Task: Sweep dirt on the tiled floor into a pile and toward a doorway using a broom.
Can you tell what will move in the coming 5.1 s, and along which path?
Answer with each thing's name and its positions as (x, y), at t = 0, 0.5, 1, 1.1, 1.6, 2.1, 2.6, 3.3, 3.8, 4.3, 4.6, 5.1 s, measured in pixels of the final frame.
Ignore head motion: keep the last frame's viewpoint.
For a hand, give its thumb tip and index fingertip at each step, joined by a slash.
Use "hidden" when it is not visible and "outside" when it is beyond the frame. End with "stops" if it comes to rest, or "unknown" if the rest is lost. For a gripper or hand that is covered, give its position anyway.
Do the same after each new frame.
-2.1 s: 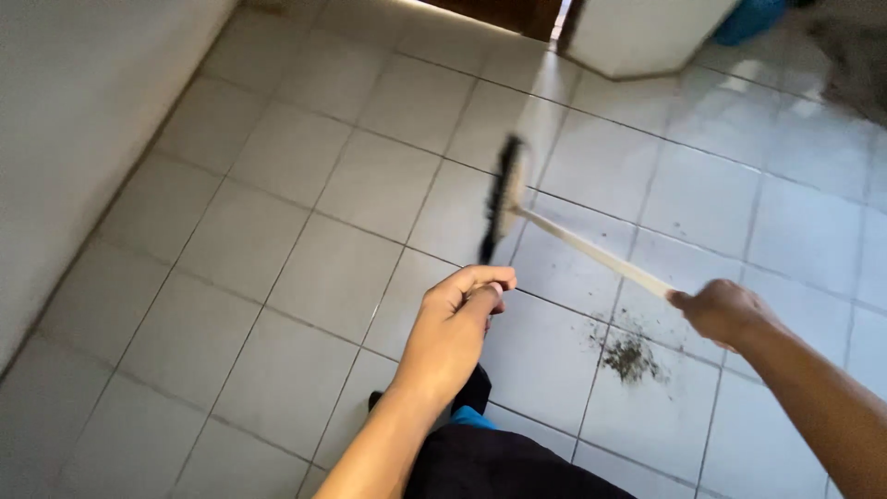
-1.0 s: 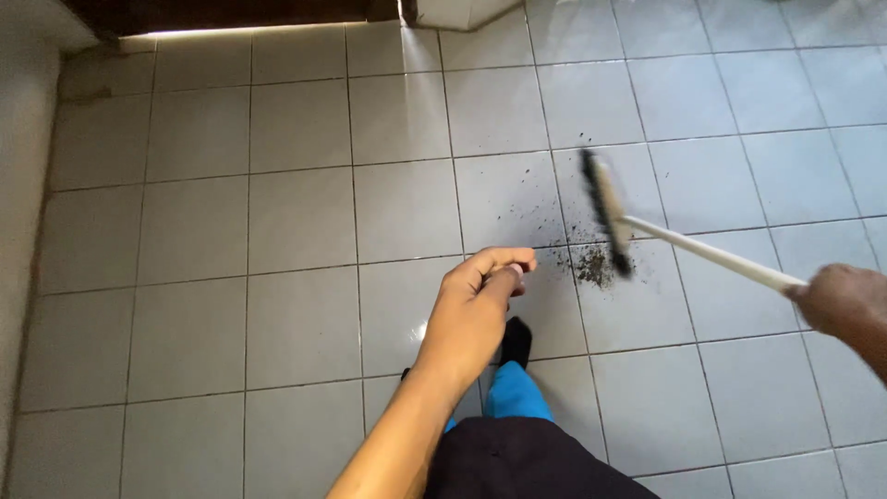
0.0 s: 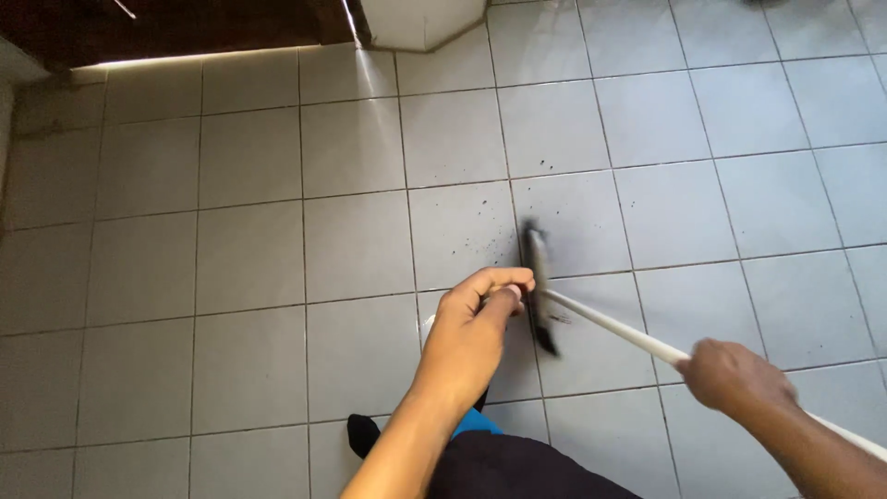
white broom with black bristles: (589, 313) (666, 281) (564, 314) (560, 305) (653, 310) (535, 310) (645, 276) (628, 297) (658, 263) (738, 274) (652, 283) (663, 206)
pile of dark dirt: (545, 287) (545, 287) (491, 257) (480, 257) (449, 267) (436, 243) (486, 274) stops
left hand: (512, 290)/(534, 286) (516, 291)/(536, 285) (510, 294)/(532, 289) (505, 294)/(528, 290) (486, 302)/(509, 295) (453, 289)/(477, 281) (506, 253)/(528, 250) (581, 214)/(602, 217) (575, 205)/(595, 204) (582, 202)/(598, 200) (610, 198)/(623, 195) (633, 191)/(646, 188)
right hand: (690, 370)/(715, 385) (772, 358)/(802, 374) (652, 372)/(677, 389) (644, 360)/(666, 381) (753, 380)/(781, 395) (630, 370)/(655, 396) (769, 359)/(797, 384) (708, 358)/(725, 373) (786, 333)/(816, 355) (853, 337)/(879, 350) (743, 332)/(759, 344) (780, 240)/(814, 248)

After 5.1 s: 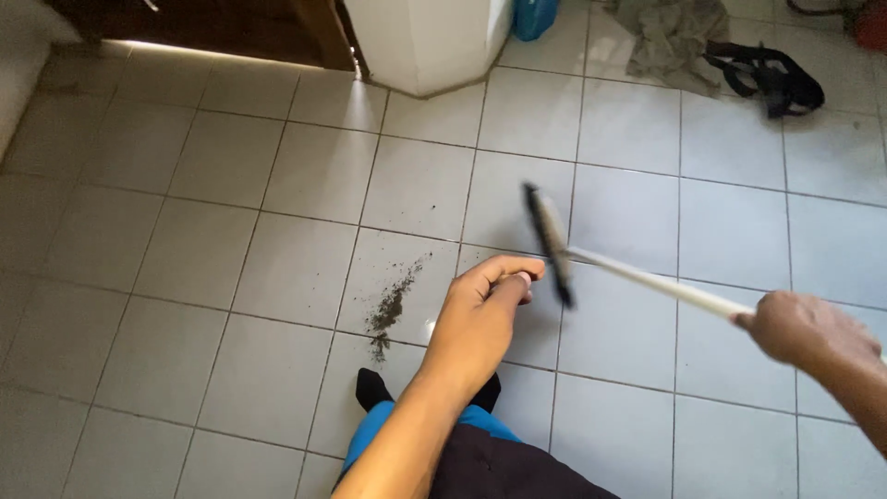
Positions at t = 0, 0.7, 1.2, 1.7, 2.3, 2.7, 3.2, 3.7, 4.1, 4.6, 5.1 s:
white broom with black bristles: (624, 270) (570, 306) (658, 257) (544, 287) (674, 209) (606, 251) (623, 192) (571, 218) (548, 206) (548, 191) (499, 251)
left hand: (523, 278)/(543, 274) (534, 261)/(553, 257) (499, 247)/(520, 243) (489, 226)/(507, 218) (505, 229)/(523, 219) (562, 218)/(575, 210) (542, 233)/(555, 225) (523, 231)/(536, 223) (507, 239)/(520, 228) (470, 251)/(485, 237) (442, 266)/(461, 252)
right hand: (733, 327)/(769, 340) (645, 332)/(671, 344) (747, 306)/(777, 314) (621, 310)/(652, 323) (773, 238)/(800, 241) (689, 278)/(715, 285) (749, 206)/(778, 206) (648, 230)/(664, 229) (653, 189)/(688, 187) (620, 191)/(639, 190) (585, 238)/(611, 240)

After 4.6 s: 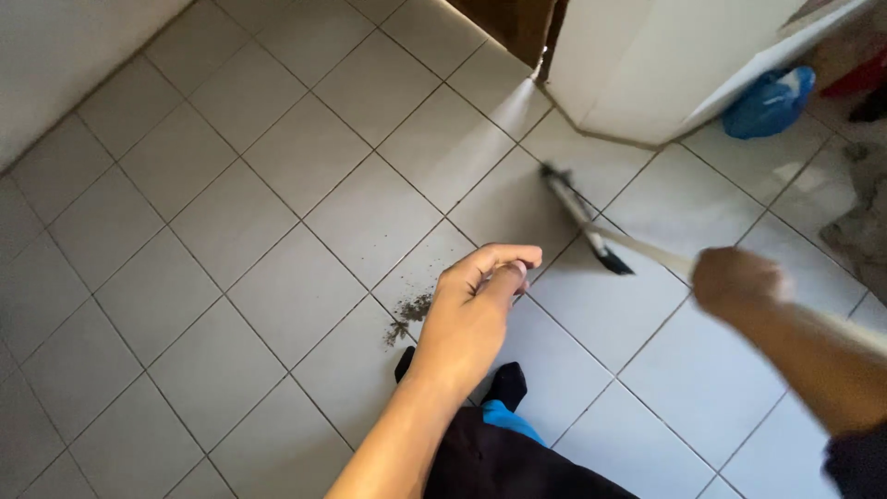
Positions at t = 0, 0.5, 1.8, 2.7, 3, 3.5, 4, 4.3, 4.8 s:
white broom with black bristles: (626, 241) (545, 275) (660, 313) (532, 289) (442, 309) (243, 371) (197, 380) (197, 382) (182, 367)
left hand: (518, 269)/(540, 262) (482, 268)/(508, 264) (497, 283)/(522, 280) (410, 284)/(433, 274) (337, 285)/(361, 272) (193, 309)/(219, 291) (143, 311)/(168, 291) (140, 316)/(163, 294) (141, 320)/(160, 301)
right hand: (702, 280)/(724, 290) (639, 309)/(666, 324) (774, 406)/(806, 433) (644, 345)/(663, 370) (529, 346)/(554, 364) (413, 374)/(422, 367) (347, 346)/(360, 341) (337, 337)/(351, 329) (292, 307)/(320, 298)

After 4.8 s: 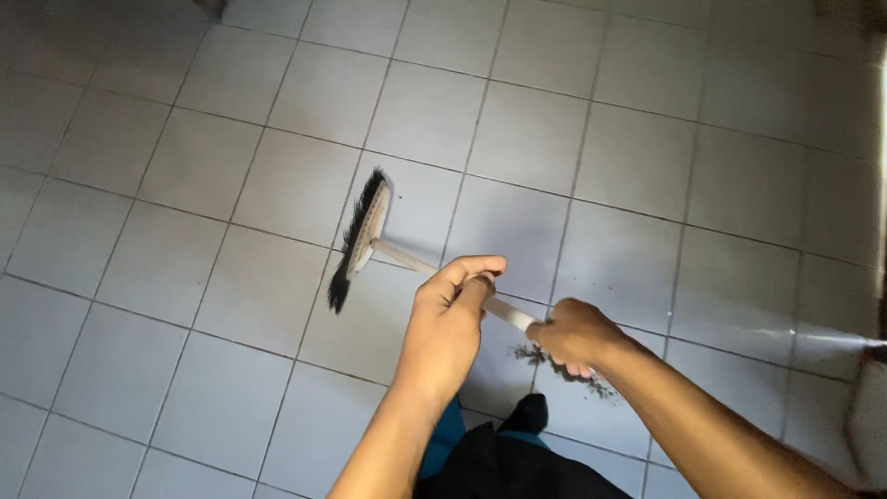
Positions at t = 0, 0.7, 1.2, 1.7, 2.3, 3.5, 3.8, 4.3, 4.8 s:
white broom with black bristles: (413, 263) (579, 293) (469, 311) (568, 275) (597, 321) (620, 312) (527, 323) (623, 319) (529, 325)
pile of dark dirt: (565, 370) (565, 370) (565, 370) (565, 370) (519, 334) (554, 299) stops
left hand: (485, 275)/(505, 268) (426, 250)/(447, 244) (391, 246)/(421, 245) (401, 257)/(428, 258) (417, 260)/(443, 262) (443, 262)/(470, 264) (446, 261)/(473, 262) (433, 262)/(459, 264) (439, 255)/(464, 261)
right hand: (527, 332)/(554, 356) (705, 371)/(727, 395) (545, 366)/(563, 393) (662, 358)/(683, 387) (694, 408)/(714, 428) (701, 415)/(723, 447) (616, 409)/(632, 443) (693, 406)/(713, 437) (639, 420)/(663, 453)

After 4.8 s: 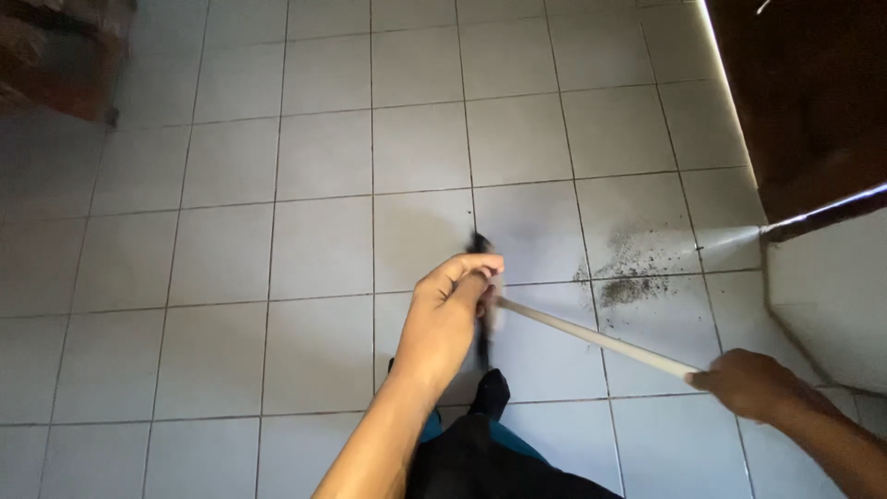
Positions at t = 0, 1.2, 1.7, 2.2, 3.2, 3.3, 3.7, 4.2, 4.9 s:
white broom with black bristles: (554, 322) (486, 324) (363, 270) (518, 243) (628, 243) (630, 234) (436, 210) (595, 240) (398, 219)
left hand: (483, 274)/(507, 273) (453, 242)/(475, 233) (422, 221)/(441, 210) (410, 217)/(430, 209) (419, 204)/(442, 198) (420, 201)/(443, 195) (422, 197)/(445, 191) (435, 190)/(458, 188) (449, 165)/(471, 163)
right hand: (690, 381)/(723, 405) (563, 366)/(579, 373) (465, 289)/(501, 297) (624, 277)/(643, 287) (730, 294)/(753, 303) (737, 290)/(759, 299) (560, 269)/(575, 282) (699, 303)/(718, 318) (527, 307)/(540, 318)

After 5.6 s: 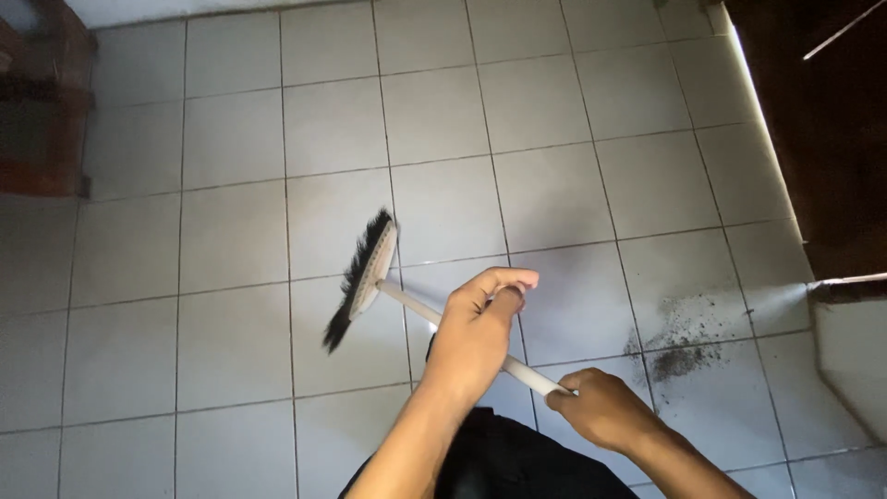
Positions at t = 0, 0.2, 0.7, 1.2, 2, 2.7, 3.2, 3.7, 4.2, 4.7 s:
white broom with black bristles: (419, 308) (413, 312) (383, 360) (312, 425) (289, 476) (300, 439) (466, 412) (391, 402) (269, 397) (454, 391)
left hand: (515, 292)/(535, 285) (510, 299)/(533, 295) (478, 347)/(501, 335) (375, 416)/(402, 393) (309, 465)/(335, 434) outside/(315, 484) outside/(319, 486) outside/(295, 493) outside/(274, 490) outside/(266, 498)
right hand: (549, 402)/(559, 409) (548, 402)/(558, 407) (542, 442)/(552, 449) (485, 488)/(494, 488) (453, 492)/(467, 490) (409, 451)/(431, 459) (618, 465)/(645, 472) (489, 423)/(516, 435) (377, 399)/(406, 408) (582, 414)/(605, 418)

